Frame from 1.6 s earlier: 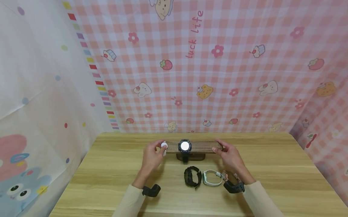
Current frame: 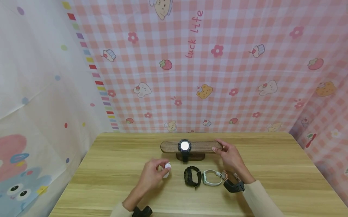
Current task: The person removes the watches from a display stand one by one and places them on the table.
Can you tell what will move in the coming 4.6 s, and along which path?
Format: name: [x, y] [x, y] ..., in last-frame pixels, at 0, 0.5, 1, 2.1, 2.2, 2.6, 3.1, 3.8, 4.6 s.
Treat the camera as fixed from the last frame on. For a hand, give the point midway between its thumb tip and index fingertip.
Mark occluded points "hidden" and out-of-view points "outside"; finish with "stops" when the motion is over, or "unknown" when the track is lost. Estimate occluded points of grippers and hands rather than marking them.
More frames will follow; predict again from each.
pale pink watch: [167, 169] [173, 173] [176, 176] [178, 177] [177, 177] [171, 177] stops
left hand: [169, 163] [175, 167] [179, 171] [180, 173] [180, 172] [176, 162] [178, 149] [181, 143] [184, 144]

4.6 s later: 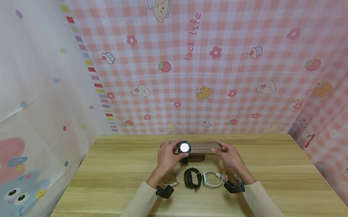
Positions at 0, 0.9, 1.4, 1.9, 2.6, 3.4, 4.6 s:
black watch with large round face: [184, 149] [178, 149] [171, 149] [166, 149] [162, 150] [155, 153] [151, 166]
left hand: [184, 146] [177, 146] [171, 145] [166, 145] [162, 147] [156, 149] [153, 162]

